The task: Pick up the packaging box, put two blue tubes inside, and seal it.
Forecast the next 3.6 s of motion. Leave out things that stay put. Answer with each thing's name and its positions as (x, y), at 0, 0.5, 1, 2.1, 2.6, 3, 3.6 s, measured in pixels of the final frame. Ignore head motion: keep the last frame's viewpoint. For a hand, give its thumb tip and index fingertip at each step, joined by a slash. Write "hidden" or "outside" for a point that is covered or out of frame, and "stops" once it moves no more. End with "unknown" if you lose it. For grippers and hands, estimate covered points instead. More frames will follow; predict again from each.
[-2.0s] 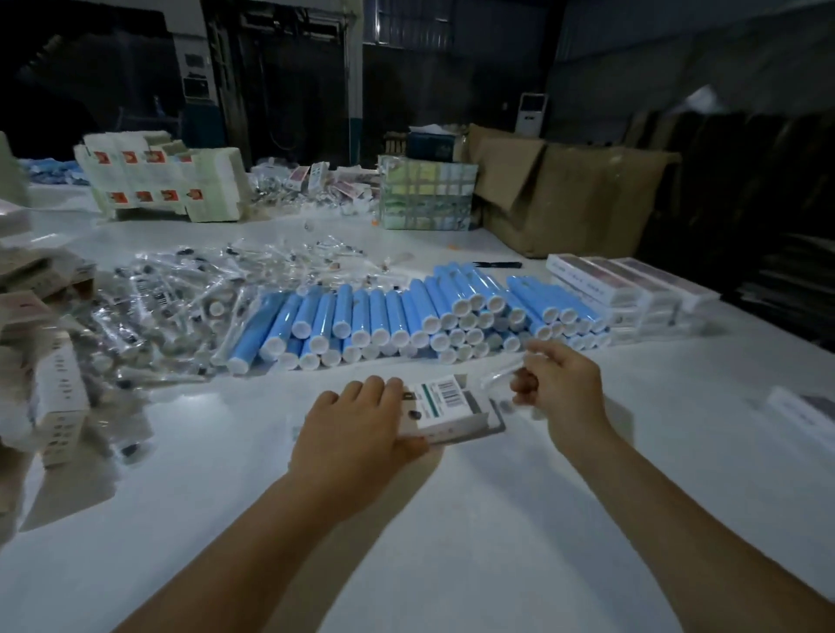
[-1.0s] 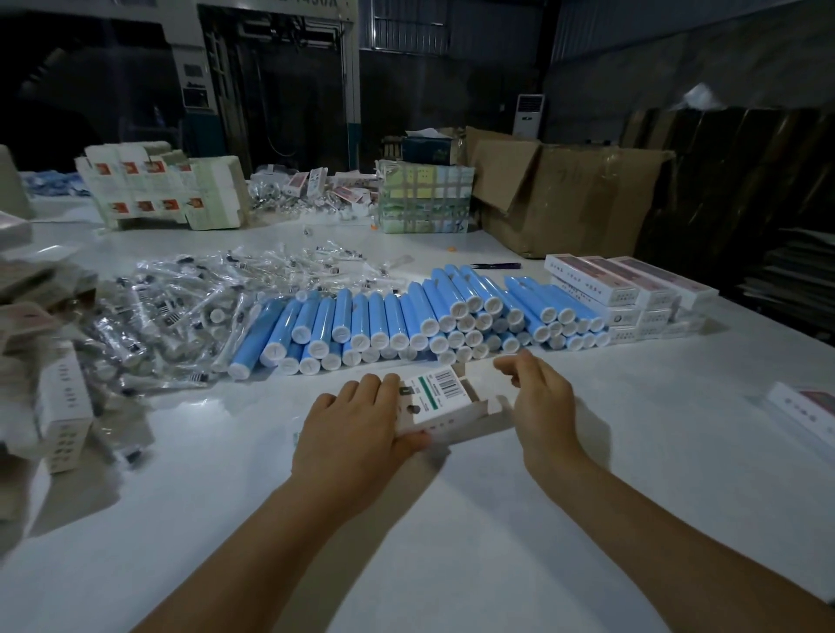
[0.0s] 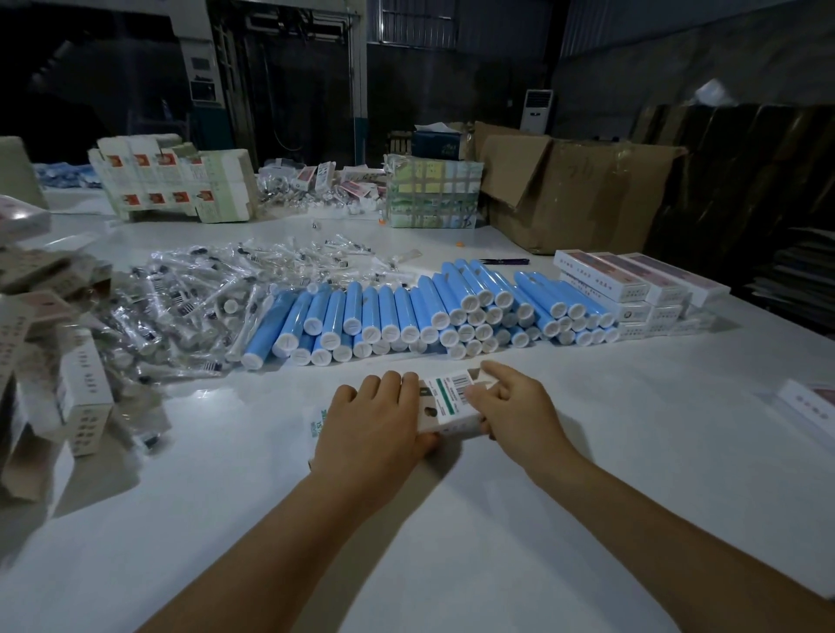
left hand: (442, 415)/(413, 362) (442, 412)/(414, 361) (447, 408)/(408, 354) (442, 426)/(406, 372) (440, 435)/(406, 375) (445, 429)/(408, 375) (443, 426)/(408, 374)
right hand: (465, 384)/(473, 354) (464, 387)/(459, 400) (477, 357)/(454, 356) (479, 366)/(463, 359) (490, 360)/(472, 350) (483, 367)/(473, 345) (466, 377)/(457, 351)

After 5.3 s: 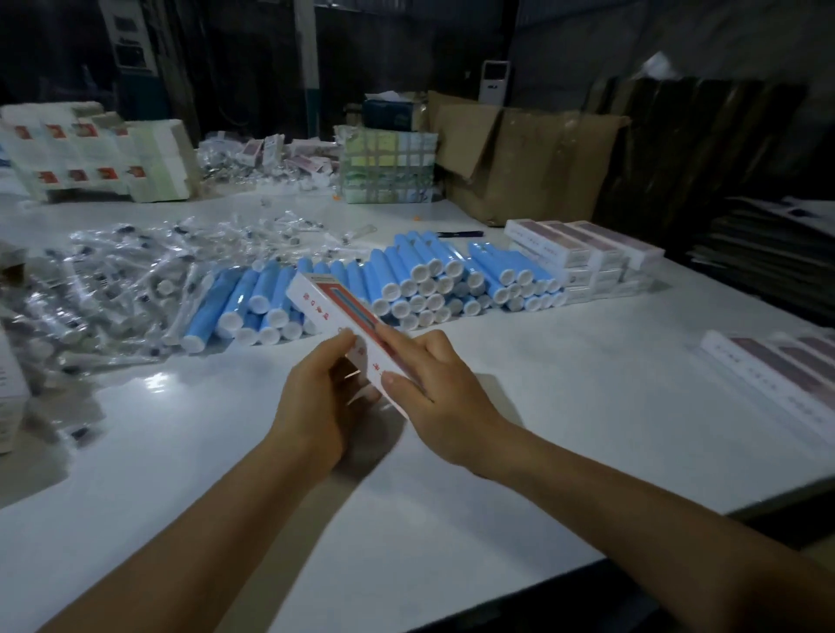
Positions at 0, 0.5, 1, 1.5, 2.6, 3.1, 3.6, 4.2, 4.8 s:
white printed packaging box: (359, 333) (794, 394) outside (720, 369) stops
white printed packaging box: hidden hidden hidden hidden hidden hidden (428, 380) (439, 377) (358, 361)
right hand: (382, 361)/(380, 305) (777, 412)/(776, 376) (719, 368)/(706, 349) (396, 384)/(383, 391) unknown

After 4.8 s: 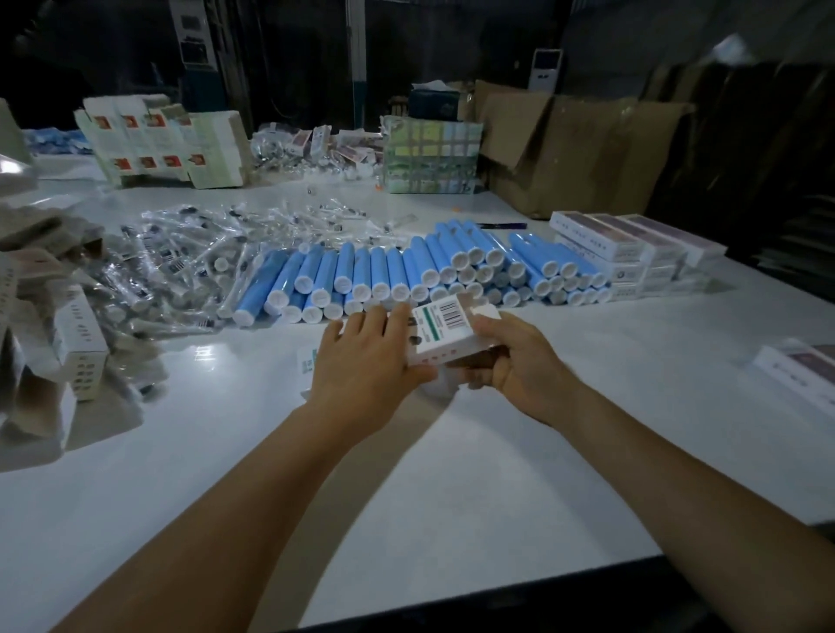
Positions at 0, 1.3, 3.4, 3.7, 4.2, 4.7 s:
white printed packaging box: (398, 342) (398, 356) (384, 366) (380, 358) (395, 363) (378, 354)
blue tube with white cap: (463, 241) (441, 220) hidden hidden hidden hidden
brush head in clear wrapper: hidden hidden (402, 265) (512, 333) hidden hidden
left hand: (437, 362)/(404, 296) (436, 358)/(414, 310) (420, 369)/(396, 323) (421, 360)/(389, 312) (437, 364)/(413, 315) (424, 353)/(387, 306)
right hand: (468, 319)/(455, 320) (437, 194)/(473, 123) (419, 275)/(416, 276) (532, 325)/(521, 327) (474, 333)/(466, 301) (481, 341)/(467, 325)

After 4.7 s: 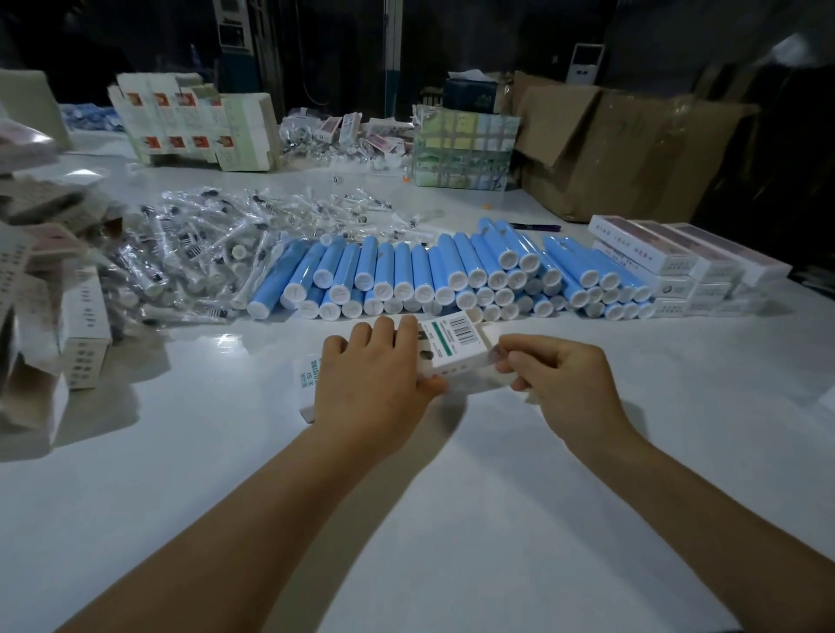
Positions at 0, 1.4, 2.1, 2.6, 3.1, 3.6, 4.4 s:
white printed packaging box: (398, 362) (421, 353) (417, 370) (415, 369) (417, 369) (412, 373) (412, 375)
left hand: (448, 364)/(411, 309) (462, 362)/(421, 301) (469, 376)/(432, 309) (466, 385)/(433, 316) (467, 377)/(431, 310) stops
right hand: (512, 356)/(498, 338) (508, 308)/(483, 319) (501, 327)/(464, 335) (501, 341)/(483, 312) (492, 341)/(490, 309) (489, 342)/(496, 308) (490, 343)/(483, 317)

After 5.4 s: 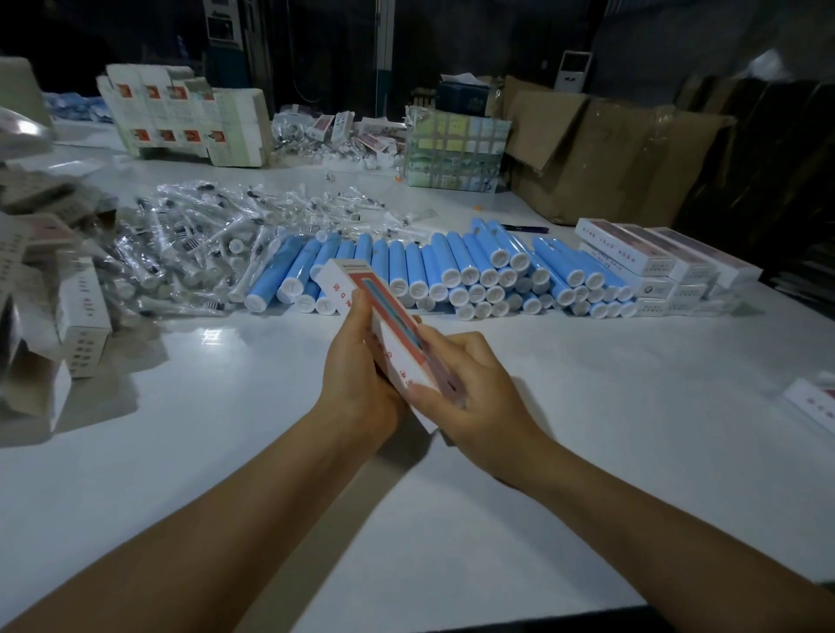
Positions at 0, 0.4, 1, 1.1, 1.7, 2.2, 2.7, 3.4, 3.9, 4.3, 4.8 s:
white printed packaging box: (389, 337) (475, 316) outside outside outside stops
white printed packaging box: (10, 264) (10, 264) (10, 264) (10, 264) (10, 264) (10, 264) (10, 264) outside (337, 319) (461, 413) (398, 349)
left hand: (363, 288)/(393, 303) (406, 303)/(409, 297) (437, 345)/(449, 334) (434, 347)/(445, 333) (456, 384)/(472, 387) (452, 394)/(447, 417) (339, 315)/(331, 332) (7, 288)/outside (309, 321)/(372, 277) (447, 456)/(489, 434) (394, 311)/(387, 278)
right hand: (402, 374)/(413, 311) (464, 339)/(462, 291) outside outside (677, 303)/(657, 296) (440, 369)/(422, 377) (435, 367)/(419, 369) (438, 371)/(420, 370) (447, 344)/(431, 350) (480, 305)/(466, 322) (463, 327)/(461, 338)

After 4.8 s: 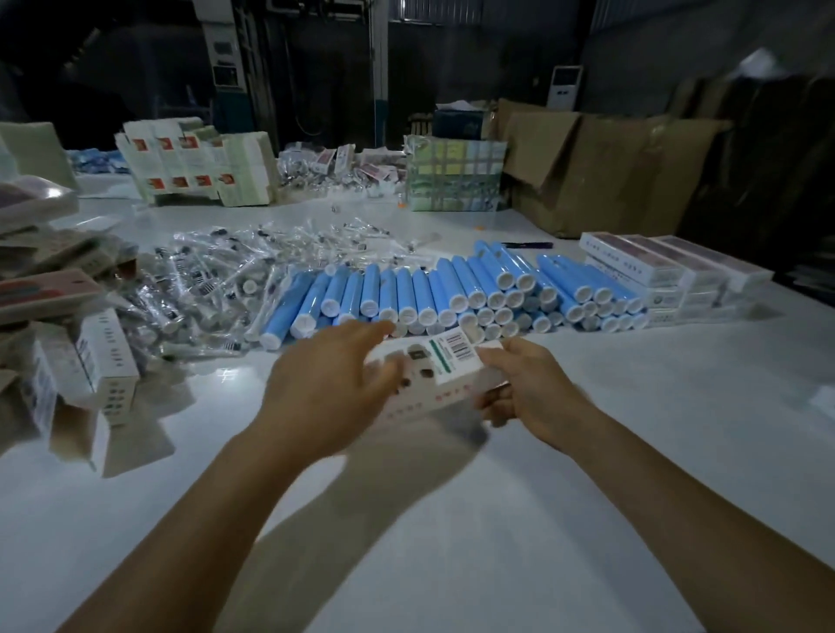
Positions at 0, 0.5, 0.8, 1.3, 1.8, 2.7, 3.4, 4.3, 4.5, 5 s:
white printed packaging box: (411, 381) (384, 401) (389, 397) (392, 394) (389, 392) (379, 405) (378, 405) (400, 398) (398, 396) (383, 384)
blue tube with white cap: (513, 264) (513, 264) (492, 264) (483, 264) (545, 342) hidden hidden hidden hidden hidden
brush head in clear wrapper: hidden hidden hidden hidden hidden hidden (232, 321) (492, 358) hidden hidden
left hand: (404, 345)/(395, 311) (442, 421)/(411, 349) (446, 399)/(420, 345) (453, 399)/(425, 346) (444, 396)/(407, 339) (429, 401)/(405, 357) (434, 408)/(417, 381) (454, 406)/(417, 345) (452, 403)/(417, 345) (433, 390)/(393, 328)
right hand: (473, 353)/(473, 363) (466, 350)/(475, 378) (490, 246)/(497, 255) (471, 252)/(481, 218) (541, 328)/(608, 286) (364, 282)/(371, 309) (240, 307)/(234, 307) (494, 344)/(505, 353) (491, 334)/(473, 353) (501, 348)/(484, 372)

